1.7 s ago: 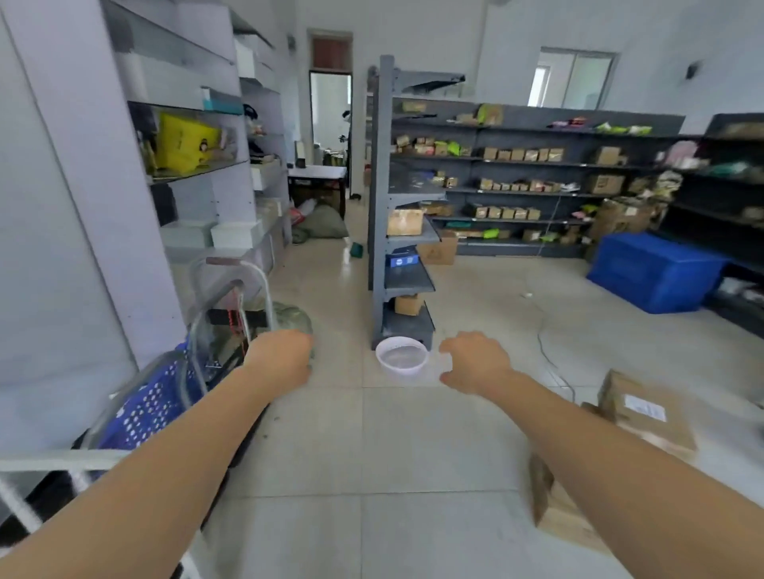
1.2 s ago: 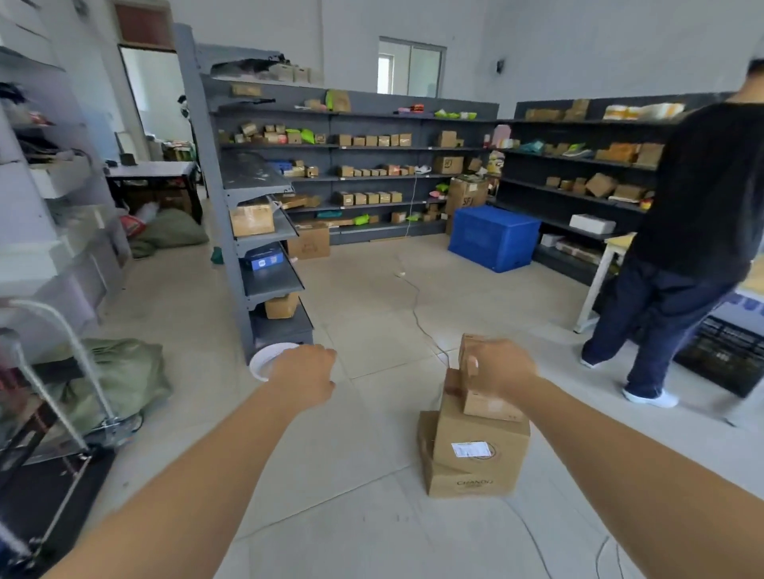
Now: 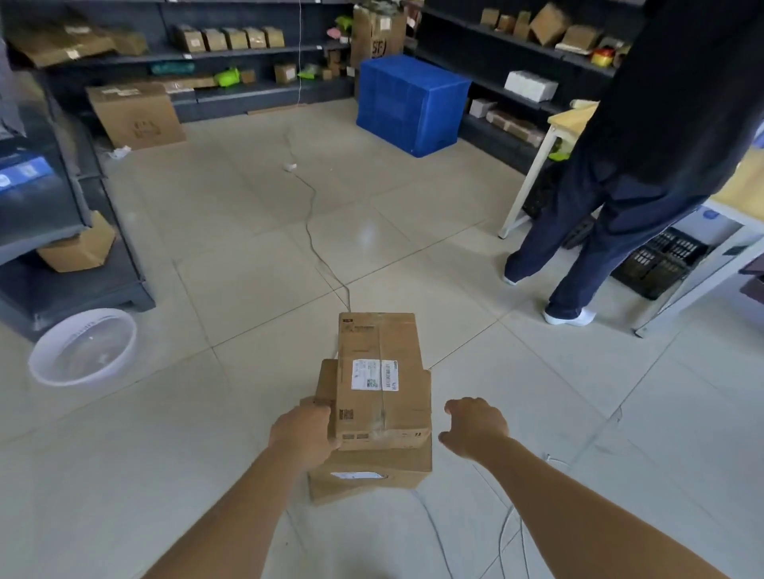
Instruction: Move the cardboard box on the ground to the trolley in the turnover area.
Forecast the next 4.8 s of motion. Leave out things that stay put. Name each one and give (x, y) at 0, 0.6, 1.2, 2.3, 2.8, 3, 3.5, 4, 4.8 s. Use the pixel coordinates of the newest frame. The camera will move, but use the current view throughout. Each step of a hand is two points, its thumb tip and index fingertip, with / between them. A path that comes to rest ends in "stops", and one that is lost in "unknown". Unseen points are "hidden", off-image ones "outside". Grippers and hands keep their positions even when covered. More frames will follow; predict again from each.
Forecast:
cardboard box with clear tape and SF logo: (380, 380) (377, 371) (351, 368) (205, 422) hidden hidden hidden hidden hidden
left hand: (340, 433)/(328, 418) (345, 416)/(341, 410) (325, 402)/(301, 408) (153, 532)/(128, 571) unknown
right hand: (448, 431)/(447, 410) (398, 402)/(417, 384) (386, 348)/(399, 332) (264, 352)/(263, 318) outside unknown

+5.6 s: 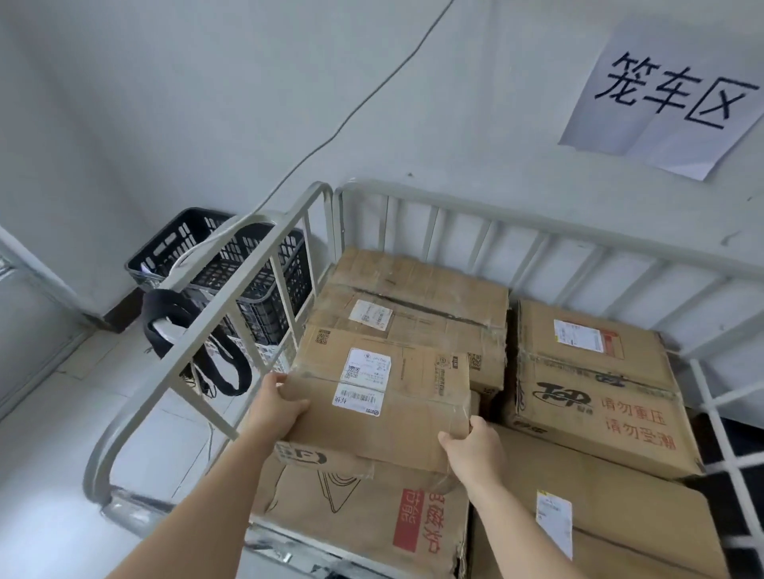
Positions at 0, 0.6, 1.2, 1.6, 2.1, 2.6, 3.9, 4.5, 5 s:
cardboard box with clear tape and SF logo: (380, 400) (362, 417) stops
left hand: (305, 401)/(285, 378) (301, 421)/(286, 400) (367, 392)/(371, 368) (542, 457)/(563, 447) outside unknown
right hand: (441, 429)/(459, 422) (425, 452)/(432, 451) (468, 465)/(489, 455) outside unknown

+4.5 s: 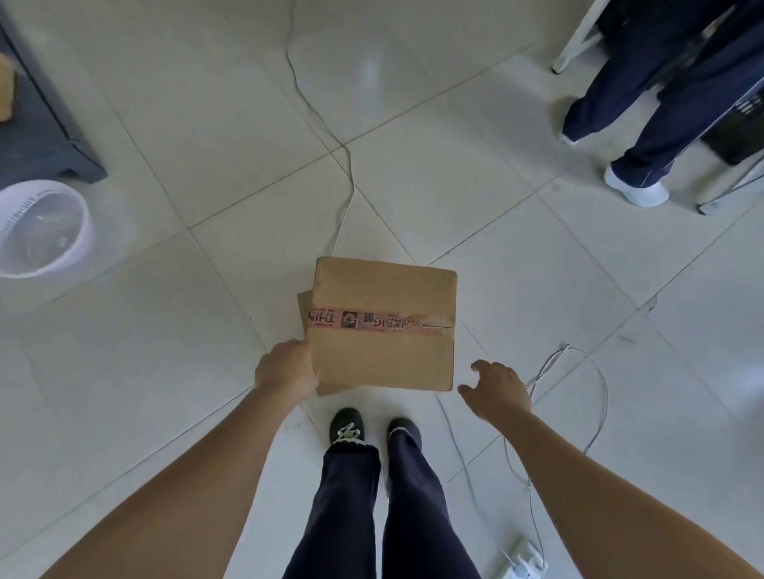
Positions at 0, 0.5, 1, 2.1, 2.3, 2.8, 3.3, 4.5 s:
cardboard box with red printed tape: (382, 325) (383, 325) (366, 302) hidden hidden hidden hidden hidden
left hand: (311, 363)/(305, 359) (336, 347)/(311, 332) (310, 337)/(281, 319) unknown
right hand: (464, 382)/(475, 365) (441, 354)/(447, 350) (444, 312)/(452, 297) unknown

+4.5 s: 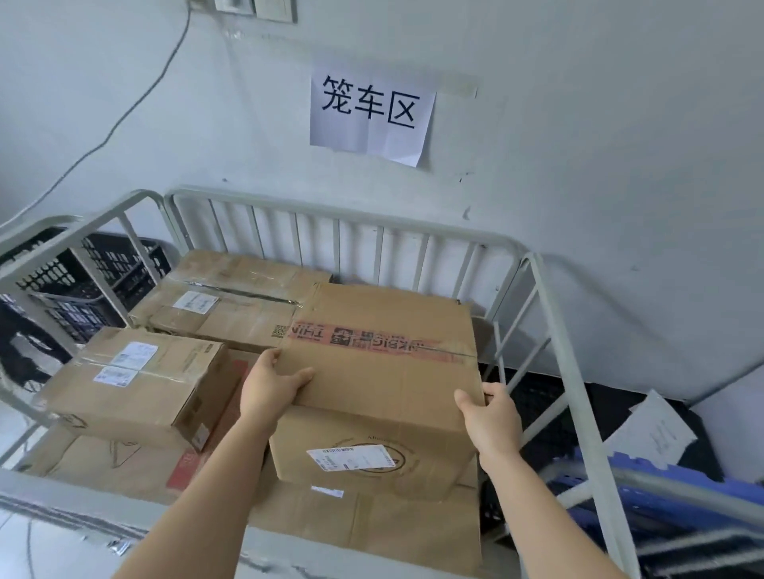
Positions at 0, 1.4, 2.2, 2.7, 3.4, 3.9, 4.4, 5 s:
cardboard box with red printed tape: (376, 382) (386, 410) stops
left hand: (312, 368)/(284, 350) (340, 387)/(347, 355) outside unknown
right hand: (457, 387)/(475, 385) (448, 446)/(478, 430) unknown

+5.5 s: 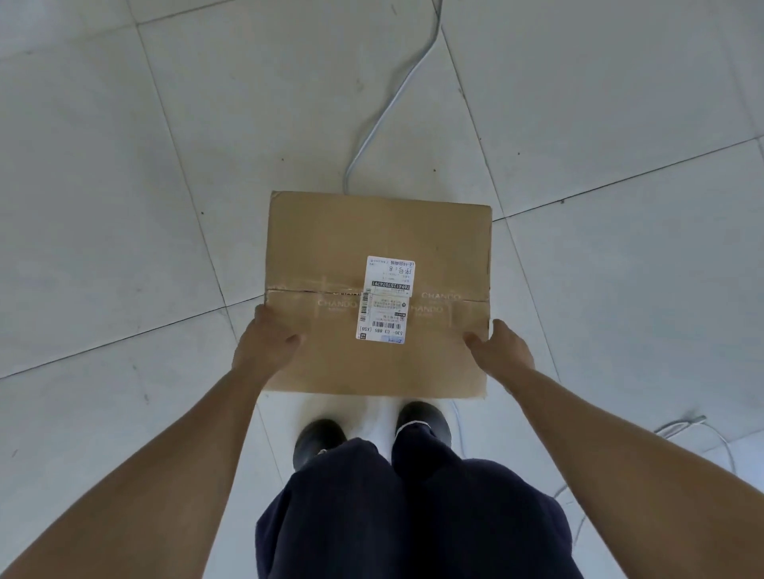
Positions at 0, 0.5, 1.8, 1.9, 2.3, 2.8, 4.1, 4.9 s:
flat CHANDO cardboard box: (377, 295) (332, 265) hidden hidden hidden hidden hidden hidden
left hand: (301, 334)/(269, 316) (225, 329)/(189, 310) unknown
right hand: (467, 331)/(489, 326) (462, 275)/(483, 266) unknown

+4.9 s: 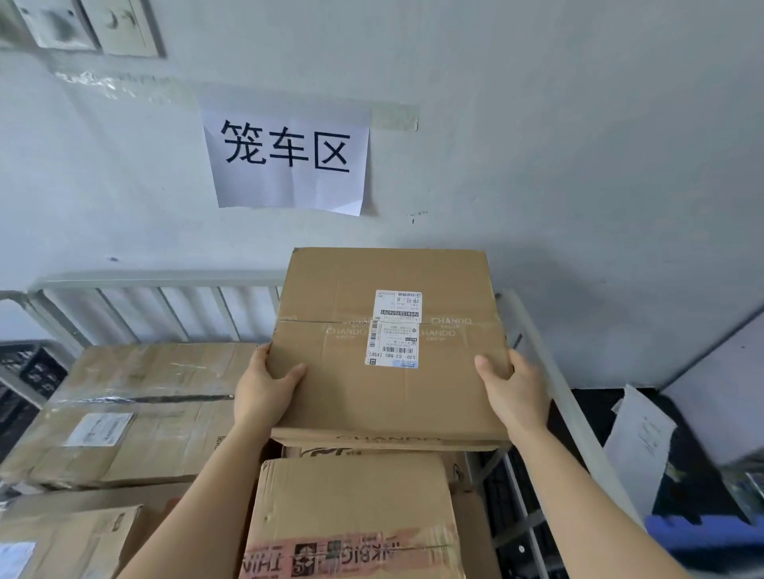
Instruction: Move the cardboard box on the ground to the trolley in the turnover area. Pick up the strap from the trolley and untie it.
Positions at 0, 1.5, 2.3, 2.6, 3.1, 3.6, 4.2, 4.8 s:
flat CHANDO cardboard box: (388, 343) (370, 393) (365, 391) (365, 391) (365, 391) (365, 391) hidden hidden
left hand: (303, 361)/(272, 343) (307, 429)/(286, 406) (241, 442)/(238, 423) (80, 526)/(91, 499) outside unknown
right hand: (480, 352)/(490, 352) (435, 424)/(458, 404) (362, 418)/(367, 395) (279, 450)/(284, 412) outside outside outside outside

